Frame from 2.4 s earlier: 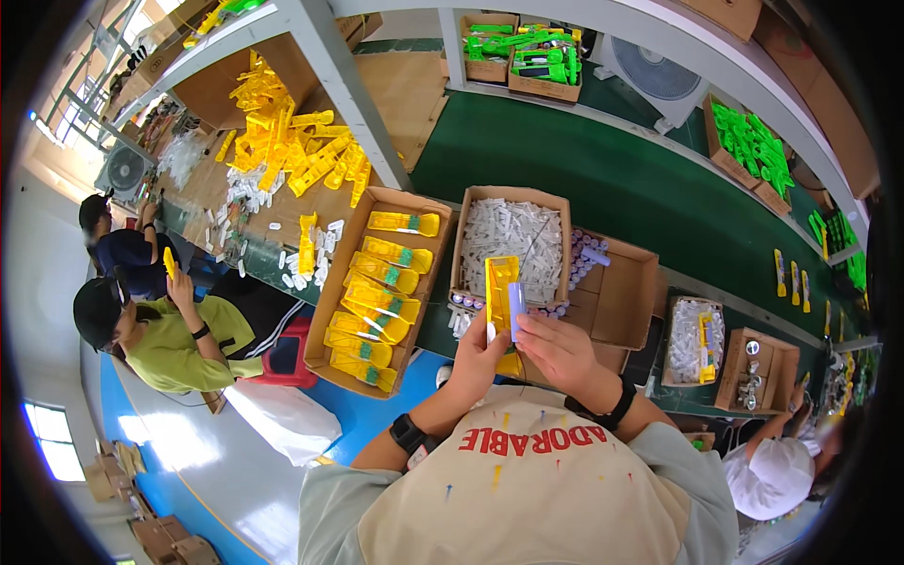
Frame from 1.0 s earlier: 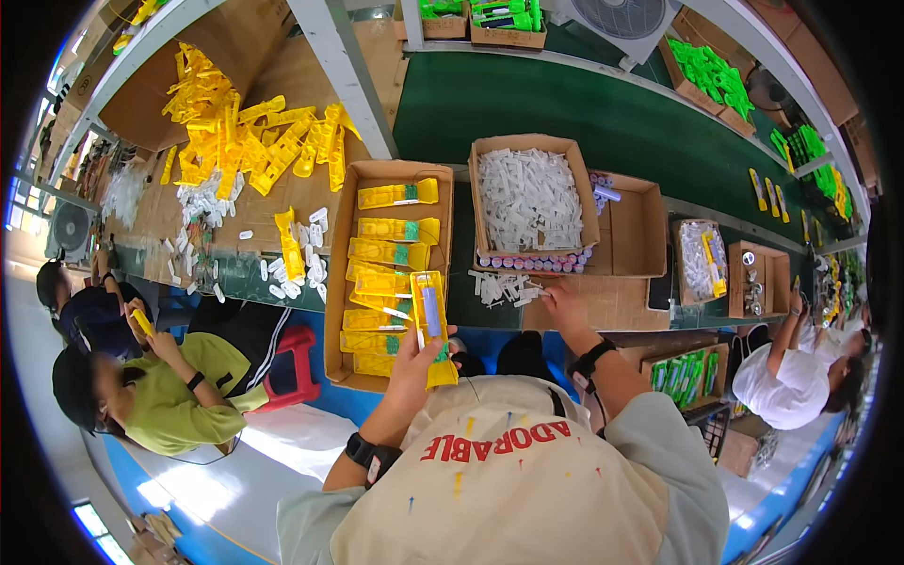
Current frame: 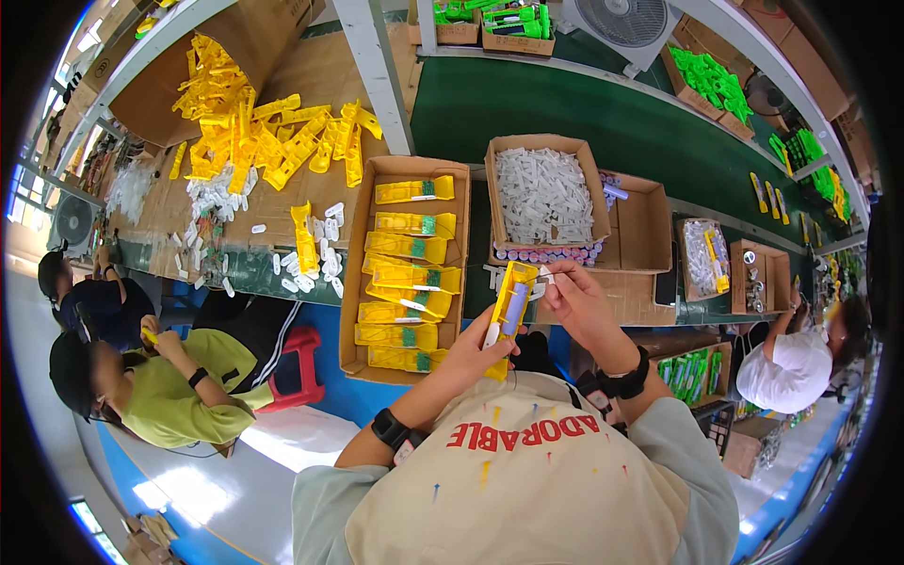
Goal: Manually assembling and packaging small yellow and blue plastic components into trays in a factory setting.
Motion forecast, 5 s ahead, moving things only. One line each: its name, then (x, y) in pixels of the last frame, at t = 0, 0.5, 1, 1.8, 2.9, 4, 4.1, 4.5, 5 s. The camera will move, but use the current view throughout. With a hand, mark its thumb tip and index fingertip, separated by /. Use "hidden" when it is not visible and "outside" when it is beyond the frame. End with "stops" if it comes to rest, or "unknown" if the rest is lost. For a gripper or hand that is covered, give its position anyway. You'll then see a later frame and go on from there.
yellow plastic housing: (508, 318) (510, 321) (503, 320) (597, 235) (682, 170) stops
purple cylindrical battery: (516, 307) (517, 309) (509, 309) (599, 218) (683, 163) stops
small white plastic strip: (545, 278) (525, 270) (516, 268) (587, 197) hidden hidden hidden hidden hidden
yellow plastic housing: (405, 360) (405, 360) (405, 360) (410, 362) (398, 362) (509, 251) (519, 251) (524, 261) (517, 268)
purple cylindrical battery: (616, 192) (616, 192) (616, 192) (616, 192) (616, 192) (570, 236) (571, 239) (569, 253) (561, 275)
left hand: (514, 342)/(513, 308) (515, 343)/(517, 312) (508, 337)/(513, 311) (391, 331)/(380, 333) (389, 358)/(400, 362) (479, 259)/(498, 239) (488, 258)/(506, 240) (495, 265)/(515, 249) (488, 270)/(509, 253)
right hand: (560, 276)/(550, 272) (537, 277)/(537, 266) (523, 274)/(531, 260) (609, 285)/(611, 289) (637, 185)/(638, 176) (546, 230)/(533, 226) (546, 235)/(533, 233) (540, 260)/(533, 260) (532, 283)/(532, 285)

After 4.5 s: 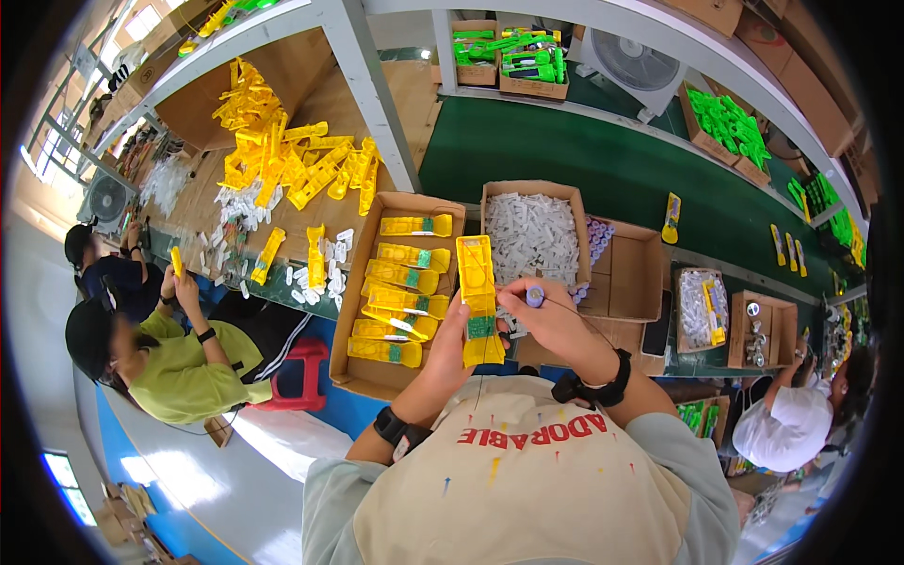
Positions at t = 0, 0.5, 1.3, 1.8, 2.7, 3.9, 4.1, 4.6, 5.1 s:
purple cylindrical battery: (535, 297) (525, 316) (531, 283) (524, 295) (539, 280) (521, 298) (521, 299) (511, 312) (517, 288)
left hand: (463, 301)/(486, 288) (457, 304)/(480, 291) (486, 315)/(486, 285) (492, 310)/(487, 279) (480, 304)/(480, 278) (484, 303)/(472, 277) (480, 302)/(471, 278) (484, 301)/(480, 276) (498, 312)/(480, 275)
right hand: (505, 300)/(501, 300) (494, 321)/(496, 323) (506, 284)/(503, 286) (504, 298)/(506, 290) (516, 282)/(517, 274) (498, 299)/(500, 298) (500, 298)/(498, 301) (493, 313)/(492, 312) (501, 287)/(506, 272)

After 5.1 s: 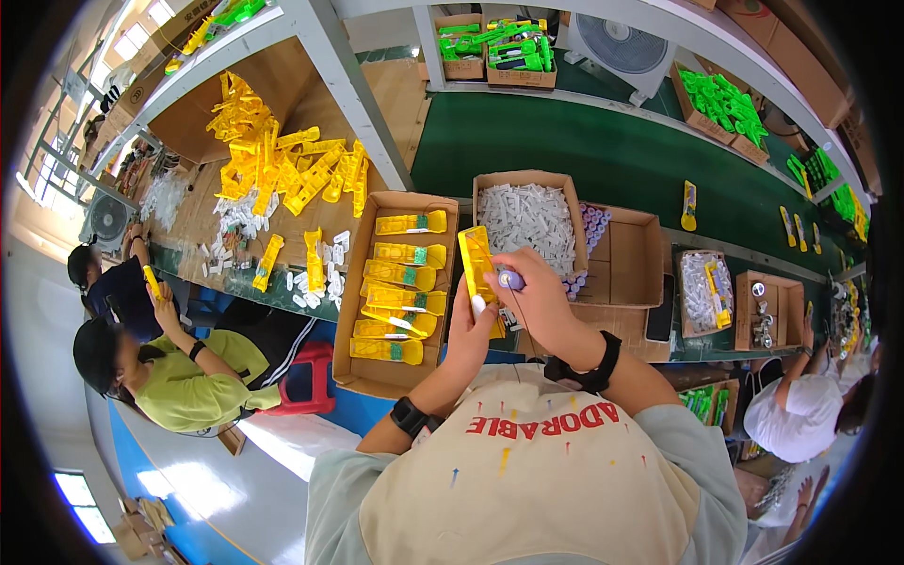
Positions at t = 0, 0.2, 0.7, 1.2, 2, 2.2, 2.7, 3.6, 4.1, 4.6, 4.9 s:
purple cylindrical battery: (510, 280) (509, 273) (508, 281) (509, 299) (505, 298) (498, 308) (496, 311) (503, 282) (489, 319) (504, 296) (505, 278)
left hand: (493, 304)/(474, 268) (494, 306)/(476, 271) (478, 294)/(475, 271) (462, 290)/(470, 269) (466, 292)/(462, 273) (466, 289)/(470, 269) (474, 287)/(478, 268) (484, 293)/(483, 269) (471, 287)/(477, 270) (480, 294)/(475, 271) (498, 304)/(487, 273)
right hand: (493, 280)/(498, 264) (493, 272)/(498, 261) (483, 285)/(489, 286) (487, 301)/(495, 298) (489, 307)/(498, 297) (489, 313)/(498, 300) (487, 316)/(494, 299) (494, 282)/(500, 275) (488, 321)/(492, 304) (495, 305)/(498, 287) (503, 287)/(509, 268)

